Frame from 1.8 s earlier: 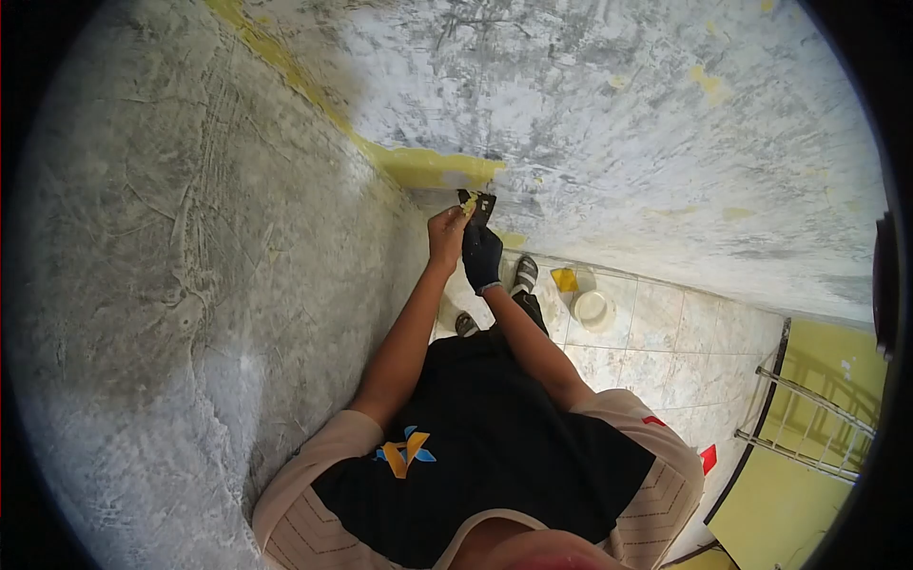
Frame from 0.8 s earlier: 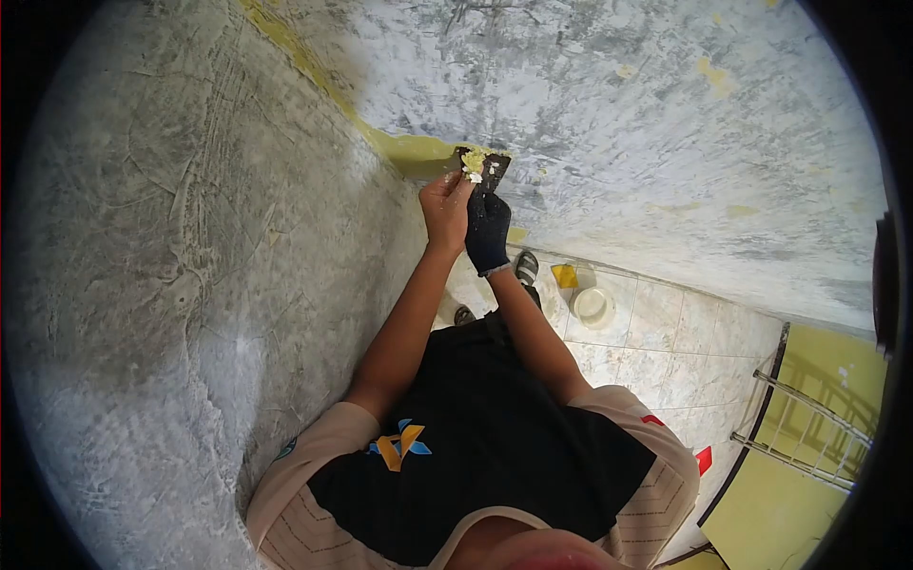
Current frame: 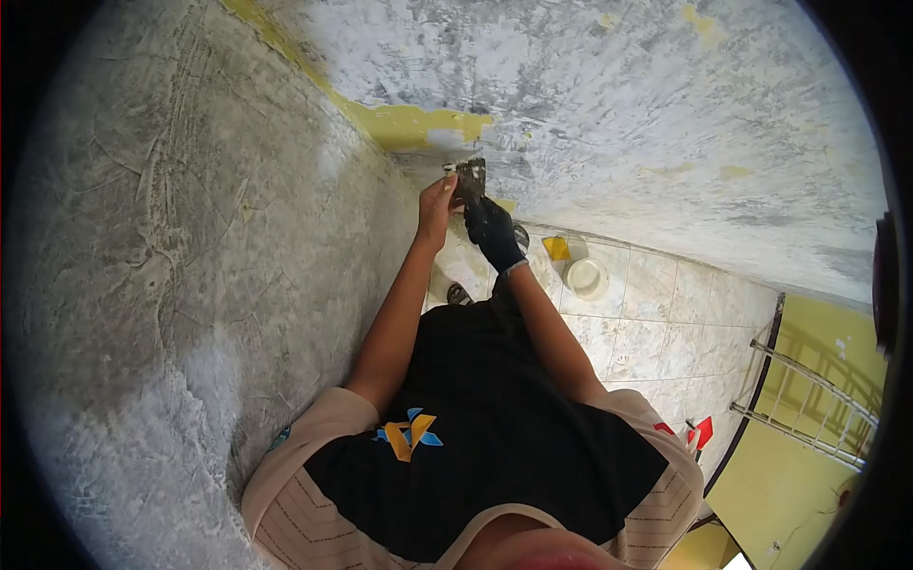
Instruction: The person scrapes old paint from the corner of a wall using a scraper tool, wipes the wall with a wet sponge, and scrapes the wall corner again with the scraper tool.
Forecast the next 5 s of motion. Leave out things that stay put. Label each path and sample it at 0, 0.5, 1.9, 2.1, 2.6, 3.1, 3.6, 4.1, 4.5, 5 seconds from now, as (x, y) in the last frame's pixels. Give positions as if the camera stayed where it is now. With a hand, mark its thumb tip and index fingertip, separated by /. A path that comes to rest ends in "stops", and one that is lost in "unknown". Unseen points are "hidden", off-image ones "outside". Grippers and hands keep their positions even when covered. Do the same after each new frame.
metal paint scraper with wooden handle: (474, 195) (472, 178) (475, 175) (476, 176) (477, 159) (488, 164) (491, 162) (494, 168) (548, 287) (595, 345)
left hand: (456, 176)/(462, 178) (469, 159)/(475, 168) (472, 160)/(477, 164) (474, 158)/(481, 162) (477, 141)/(484, 147) (487, 148)/(493, 153) (485, 147)/(494, 154) (483, 153)/(491, 164) (454, 195)/(458, 175) (533, 285)/(530, 271)
right hand: (465, 209)/(469, 213) (463, 187)/(460, 185) (466, 187)/(466, 185) (469, 186)/(468, 186) (472, 170)/(467, 173) (478, 178)/(474, 175) (484, 182)/(480, 177) (489, 179)/(483, 179) (536, 306)/(536, 294) (589, 350)/(581, 352)

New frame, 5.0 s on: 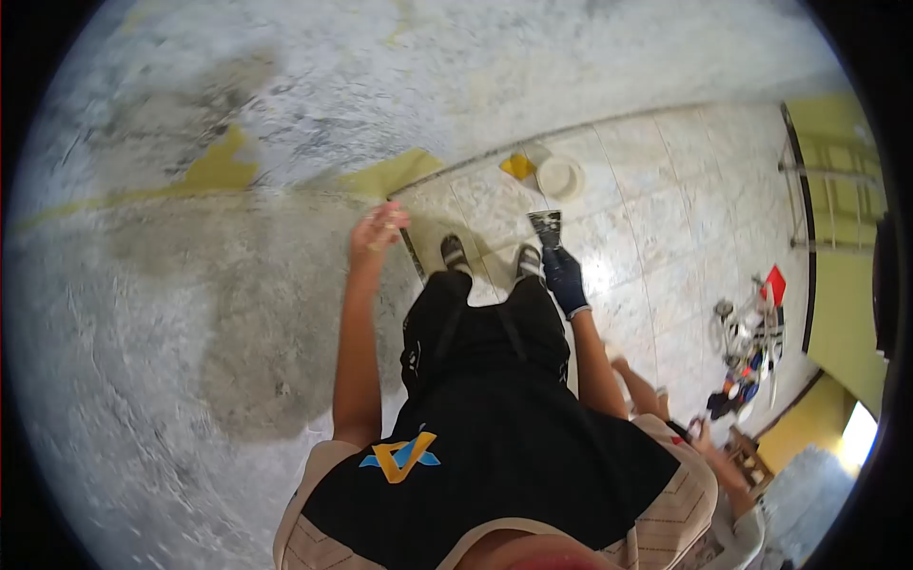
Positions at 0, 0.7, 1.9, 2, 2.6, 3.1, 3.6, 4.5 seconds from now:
metal paint scraper with wooden handle: (549, 241) (319, 171) (283, 157) (282, 157) (281, 151) (280, 144) (272, 135) (280, 135)
left hand: (391, 216)/(392, 204) (298, 165)/(308, 160) (267, 145)/(273, 142) (265, 144)/(272, 142) (259, 141)/(267, 139) (260, 139)/(274, 134) (257, 136)/(271, 131) (261, 136)/(280, 130)
right hand: (545, 250)/(539, 256) (328, 181)/(332, 175) (285, 169)/(292, 172) (283, 165)/(291, 171) (285, 158)/(296, 162) (282, 151)/(299, 149) (285, 145)/(296, 138) (287, 145)/(301, 140)

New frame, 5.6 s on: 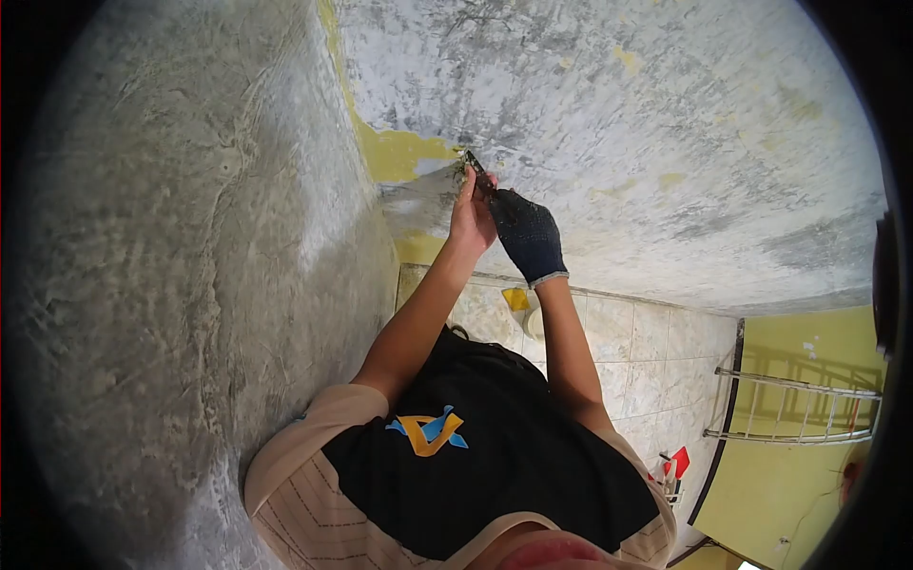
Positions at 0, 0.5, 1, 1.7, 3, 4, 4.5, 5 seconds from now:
left hand: (469, 169)/(486, 176) (465, 167)/(485, 174) (465, 165)/(484, 171) (464, 170)/(484, 176) (456, 172)/(472, 180) (449, 164)/(468, 172) (460, 170)/(477, 177) (458, 174)/(473, 180)
right hand: (498, 206)/(499, 200) (496, 204)/(498, 196) (497, 198)/(500, 193) (493, 205)/(496, 202) (484, 207)/(485, 206) (482, 192)/(486, 194) (489, 200)/(493, 202) (484, 202)/(488, 206)

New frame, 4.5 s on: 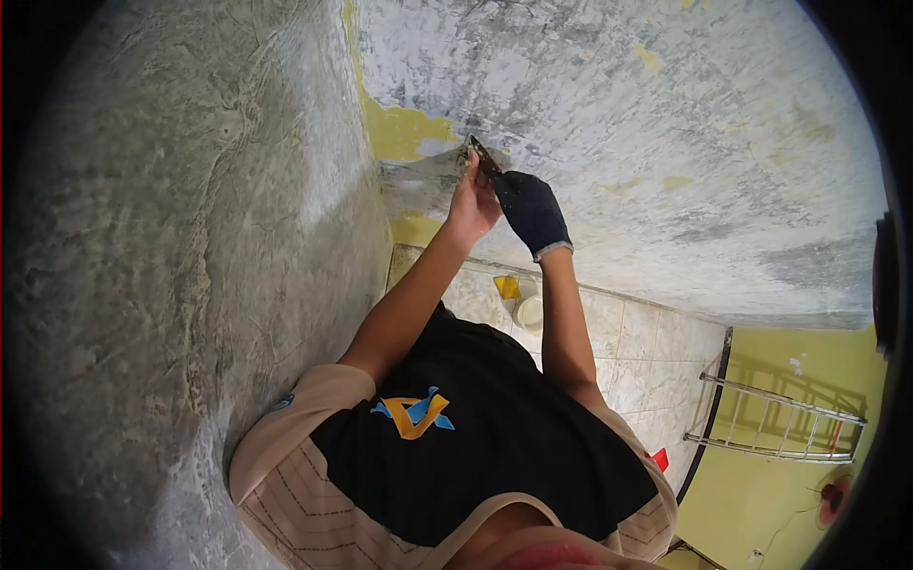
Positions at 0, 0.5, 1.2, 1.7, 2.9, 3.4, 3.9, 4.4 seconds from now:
metal paint scraper with wooden handle: (488, 165) (481, 173) (466, 174) (460, 176) (461, 187) (462, 191) (469, 178) (468, 170)
left hand: (465, 153)/(481, 161) (462, 157)/(477, 164) (451, 159)/(468, 168) (443, 158)/(460, 165) (438, 154)/(449, 165) (438, 155)/(451, 168) (449, 157)/(464, 166) (448, 153)/(463, 161)
right hand: (492, 185)/(496, 188) (488, 187)/(490, 191) (481, 197)/(479, 194) (479, 195)/(473, 189) (542, 390)/(545, 385) (535, 293)/(537, 296) (477, 198)/(480, 188) (477, 188)/(475, 180)

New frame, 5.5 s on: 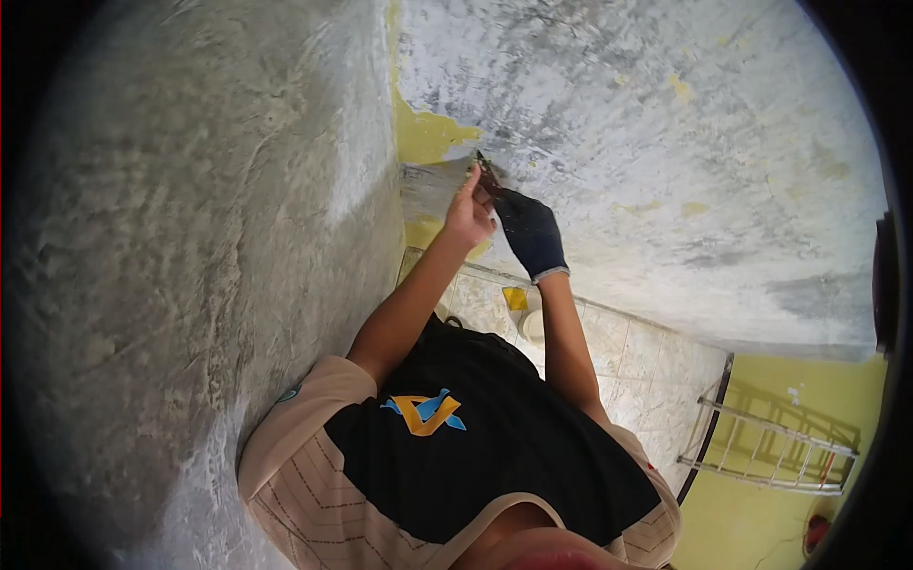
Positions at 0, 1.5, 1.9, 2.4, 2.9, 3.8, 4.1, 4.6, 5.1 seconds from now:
metal paint scraper with wooden handle: (491, 184) (492, 174) (491, 177) (482, 172) (503, 171) (492, 169) (472, 168) (481, 165) (458, 151)
left hand: (473, 165)/(485, 179) (475, 155)/(487, 171) (472, 160)/(485, 170) (462, 153)/(479, 163) (479, 154)/(496, 168) (467, 153)/(489, 162) (448, 152)/(469, 161) (456, 146)/(470, 155) (440, 137)/(459, 148)
right hand: (500, 204)/(499, 195) (501, 197)/(502, 188) (502, 196)/(502, 188) (494, 196)/(495, 186) (512, 190)/(511, 185) (506, 192)/(504, 182) (486, 185)/(486, 178) (492, 186)/(486, 177) (477, 175)/(473, 165)

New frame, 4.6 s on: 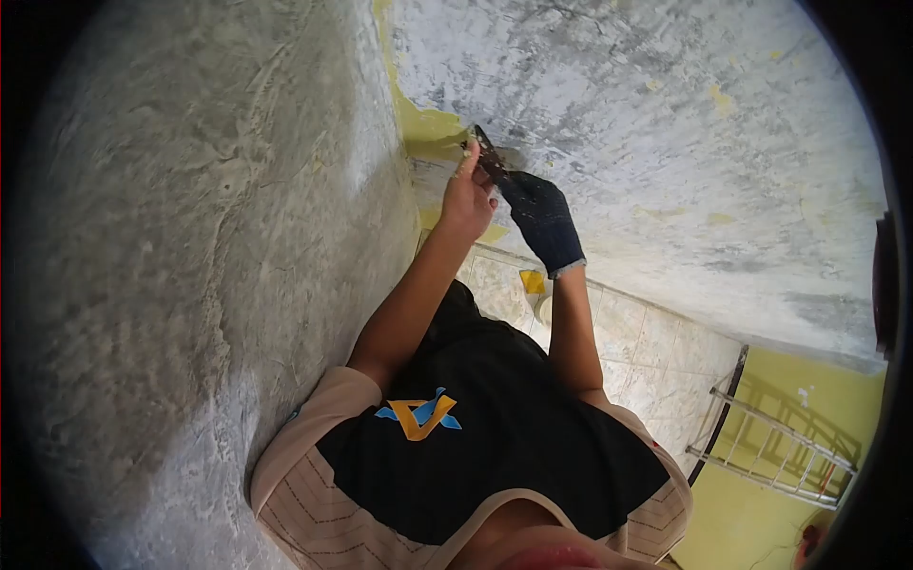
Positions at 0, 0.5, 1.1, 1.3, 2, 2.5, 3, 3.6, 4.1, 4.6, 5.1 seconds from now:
metal paint scraper with wooden handle: (494, 165) (468, 151) (450, 146) (472, 150) (582, 216) (497, 182) (531, 175) (538, 195) (499, 187) (525, 189) (496, 171)
left hand: (466, 143)/(482, 153) (449, 134)/(469, 145) (426, 129)/(455, 131) (439, 134)/(466, 139) (567, 186)/(575, 205) (473, 159)/(501, 177) (513, 156)/(531, 169) (512, 175)/(532, 187) (481, 165)/(506, 174) (507, 154)/(522, 168) (474, 148)/(493, 161)
right hand: (505, 191)/(498, 179) (488, 179)/(485, 167) (470, 170)/(467, 160) (476, 173)/(476, 164) (583, 241)/(587, 225) (509, 208)/(508, 191) (545, 200)/(546, 182) (544, 219)/(538, 212) (505, 208)/(507, 199) (532, 217)/(535, 196) (508, 196)/(505, 184)

